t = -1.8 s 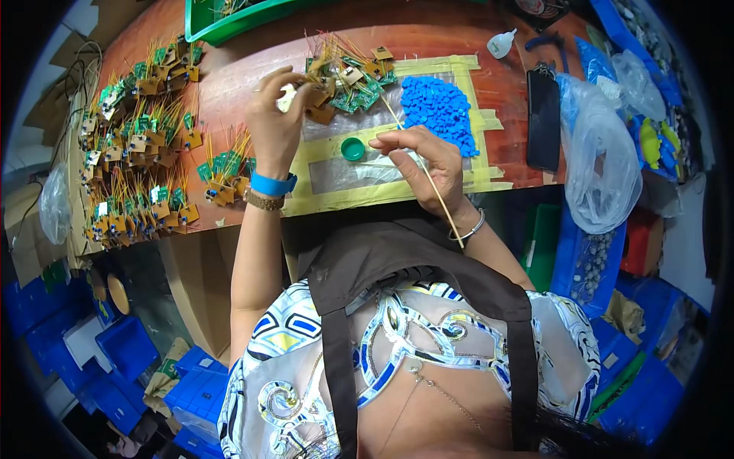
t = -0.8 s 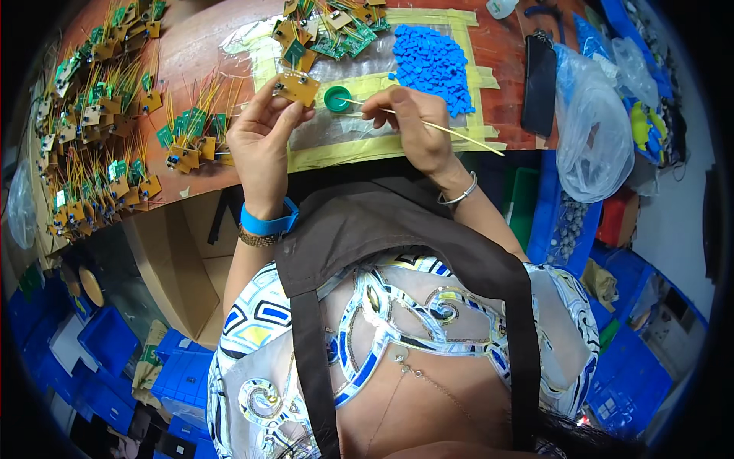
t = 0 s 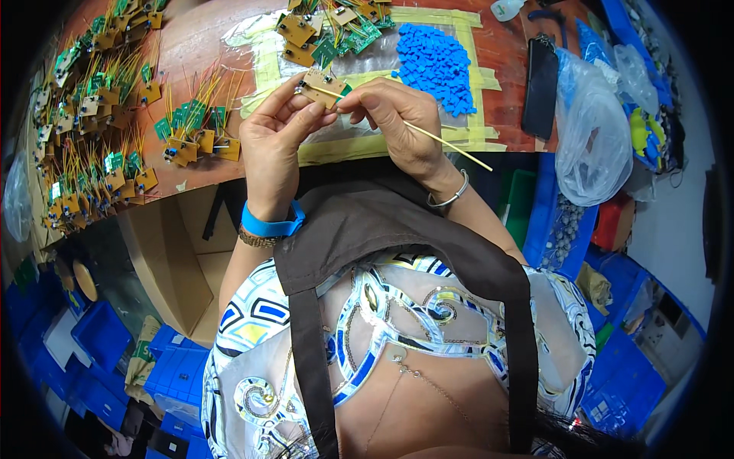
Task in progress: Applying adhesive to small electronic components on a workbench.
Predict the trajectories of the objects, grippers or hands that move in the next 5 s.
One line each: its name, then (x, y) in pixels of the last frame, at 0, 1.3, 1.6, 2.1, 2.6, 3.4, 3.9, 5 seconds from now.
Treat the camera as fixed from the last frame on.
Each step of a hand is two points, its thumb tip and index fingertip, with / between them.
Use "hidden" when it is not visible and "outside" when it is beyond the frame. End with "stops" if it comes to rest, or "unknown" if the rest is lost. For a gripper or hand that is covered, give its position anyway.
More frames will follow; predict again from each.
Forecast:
thin wooden applicator stick: (404, 122) (381, 117) (380, 116) (379, 119) (376, 119) (427, 115) (435, 124) (409, 114)
brown wired circuit board: (322, 90) (335, 100) (340, 101) (340, 106) (338, 114) (179, 139) stops
brown wired circuit board: (299, 53) (299, 53) (299, 53) (299, 53) (299, 53) (299, 53) (266, 30) (320, 92)
left hand: (319, 105)/(308, 75) (332, 109)/(328, 78) (337, 111)/(333, 80) (338, 112)/(338, 81) (319, 95)/(332, 85) (272, 52)/(256, 37) (266, 31)/(264, 18) (314, 102)/(306, 77)
right hand: (371, 96)/(347, 104) (349, 93)/(350, 79) (351, 94)/(350, 78) (350, 95)/(348, 79) (346, 97)/(339, 81) (392, 75)/(380, 61) (411, 90)/(371, 88) (398, 79)/(346, 99)

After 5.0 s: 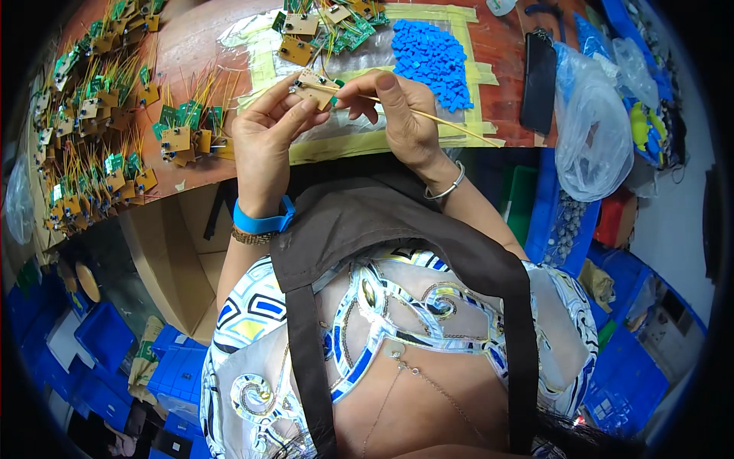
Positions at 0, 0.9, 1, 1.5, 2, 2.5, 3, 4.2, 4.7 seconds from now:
thin wooden applicator stick: (404, 109) (424, 80) (415, 76) (415, 81) (403, 75) (378, 113) (370, 114) (359, 119) (373, 123)
brown wired circuit board: (315, 90) (314, 87) (314, 87) (319, 88) (318, 86) (328, 84) (332, 94) (325, 103) (179, 141)
small blue button cap: hidden hidden hidden hidden (384, 45) (361, 61) (329, 85) hidden hidden
left hand: (310, 99)/(302, 75) (308, 101)/(300, 73) (309, 103)/(301, 73) (317, 101)/(306, 71) (315, 99)/(305, 68) (329, 96)/(322, 66) (333, 102)/(330, 72) (307, 91)/(317, 75) (169, 147)/(155, 139)
right hand: (391, 74)/(341, 95) (404, 61)/(404, 48) (400, 58)/(402, 47) (398, 60)/(401, 50) (392, 58)/(396, 44) (342, 82)/(345, 68) (345, 89)/(340, 67) (331, 92)/(322, 75) (340, 100)/(333, 85)

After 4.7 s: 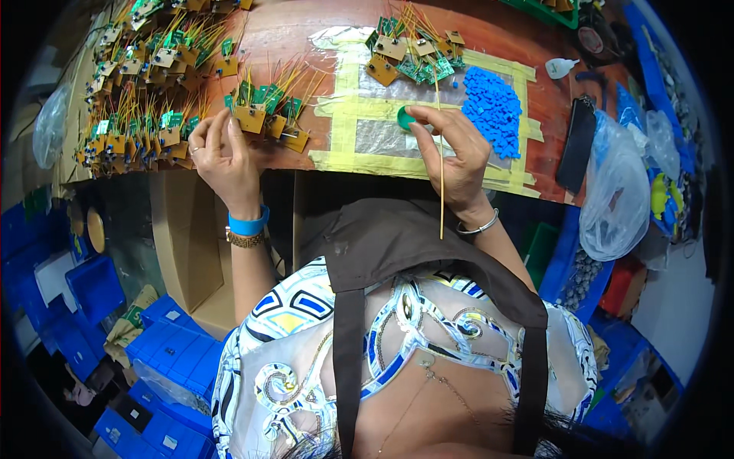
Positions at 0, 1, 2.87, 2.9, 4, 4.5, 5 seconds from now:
thin wooden applicator stick: (440, 151) (304, 133) (499, 164) (498, 163) (477, 152) (465, 152) (494, 164)
brown wired circuit board: (382, 70) (382, 70) (382, 70) (382, 70) (381, 112) stops
left hand: (238, 120)/(226, 109) (273, 101)/(259, 89) (359, 67)/(347, 55) (363, 69)/(350, 58) (373, 115)/(370, 94) (382, 123)/(378, 97) (382, 122)/(379, 96)
right hand: (416, 124)/(415, 109) (294, 129)/(285, 85) (477, 127)/(480, 93) (480, 127)/(474, 96) (486, 120)/(428, 128) (456, 117)/(411, 128) (455, 121)/(436, 116)

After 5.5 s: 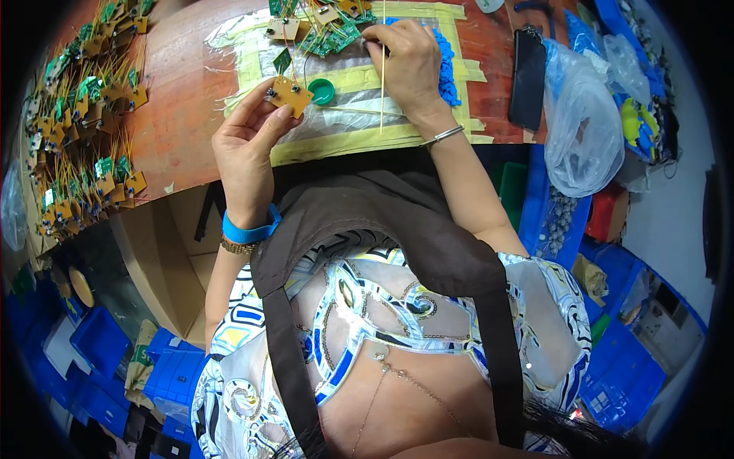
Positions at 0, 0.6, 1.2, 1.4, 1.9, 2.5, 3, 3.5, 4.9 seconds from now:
thin wooden applicator stick: (383, 67) (348, 113) (352, 114) (350, 114) (341, 123) (399, 121) (401, 118) (394, 113) (396, 93)
brown wired circuit board: (289, 96) (305, 99) (310, 105) (311, 107) (276, 107) (182, 141) stops
brown wired circuit board: (283, 30) (283, 30) (283, 30) (283, 30) (283, 30) (283, 30) (246, 59) (301, 86) (295, 87)
small blue button cap: (338, 64) (306, 93) (304, 94) hidden hidden hidden hidden hidden hidden
left hand: (287, 109)/(277, 80) (312, 109)/(305, 81) (313, 110)/(308, 80) (306, 103)/(306, 81) (251, 104)/(260, 90) (262, 39)/(244, 37) (239, 49)/(239, 39) (291, 85)/(290, 68) (288, 100)/(282, 74)
right hand: (370, 44)/(370, 31) (318, 98)/(315, 87) (320, 96)/(320, 82) (318, 97)/(318, 83) (307, 97)/(304, 83) (369, 88)/(344, 99) (369, 89)/(350, 104) (385, 81)/(333, 94) (380, 71)/(379, 60)

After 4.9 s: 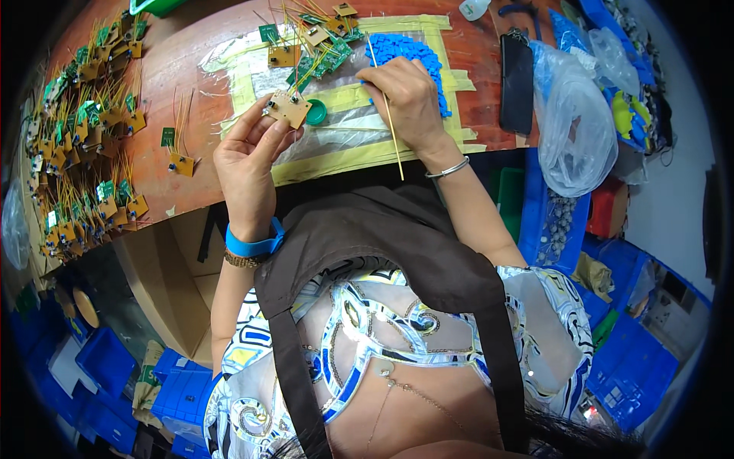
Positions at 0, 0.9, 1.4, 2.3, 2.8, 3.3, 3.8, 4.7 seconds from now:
thin wooden applicator stick: (388, 109) (348, 136) (347, 137) (372, 120) (396, 144) (386, 139) (380, 132) (438, 113)
brown wired circuit board: (288, 109) (306, 117) (304, 125) (182, 156) (173, 162) stops
brown wired circuit board: (282, 55) (282, 55) (282, 55) (282, 55) (282, 55) (246, 101) (291, 110) (290, 112)
left hand: (282, 123)/(275, 96) (306, 127)/(299, 98) (306, 127)/(301, 100) (179, 151)/(175, 140) (275, 60)/(257, 57) (234, 98)/(234, 83) (283, 116)/(279, 95) (282, 121)/(278, 99)
right hand: (371, 88)/(369, 78) (314, 111)/(312, 95) (312, 112)/(310, 97) (328, 97)/(324, 81) (361, 114)/(334, 114) (348, 114)/(337, 122) (357, 103)/(318, 118) (402, 83)/(383, 77)

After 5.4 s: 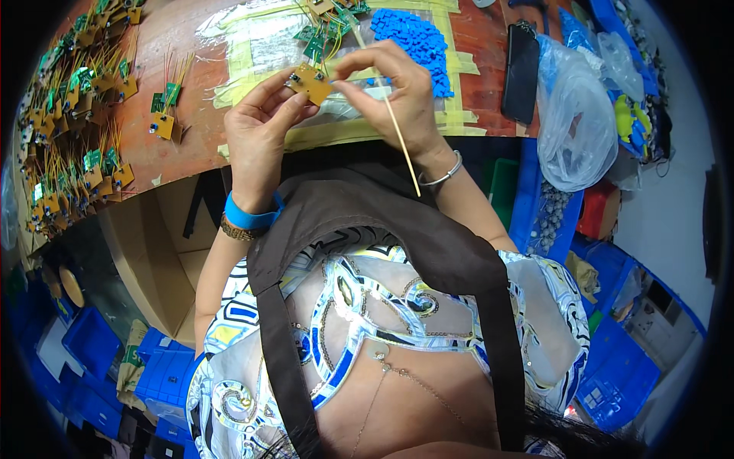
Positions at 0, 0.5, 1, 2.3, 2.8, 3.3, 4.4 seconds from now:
thin wooden applicator stick: (388, 103) (356, 113) (353, 113) (384, 111) (410, 102) (379, 91) (395, 107)
brown wired circuit board: (310, 85) (314, 93) (315, 95) (161, 129) stops
brown wired circuit board: hidden hidden hidden (318, 6) (260, 64) (286, 65) (273, 61)
green wired circuit board: hidden hidden hidden (336, 23) (308, 47) hidden (359, 61)
left hand: (301, 94)/(299, 71) (309, 97)/(307, 75) (309, 95)/(310, 75) (295, 39)/(319, 9) (251, 61)/(251, 49) (276, 74)/(273, 57) (268, 74)/(258, 52)
right hand: (347, 82)/(348, 68) (325, 84)/(322, 72) (323, 85)/(320, 73) (343, 80)/(332, 90) (380, 65)/(336, 84) (362, 57)/(314, 70) (375, 85)/(377, 76)

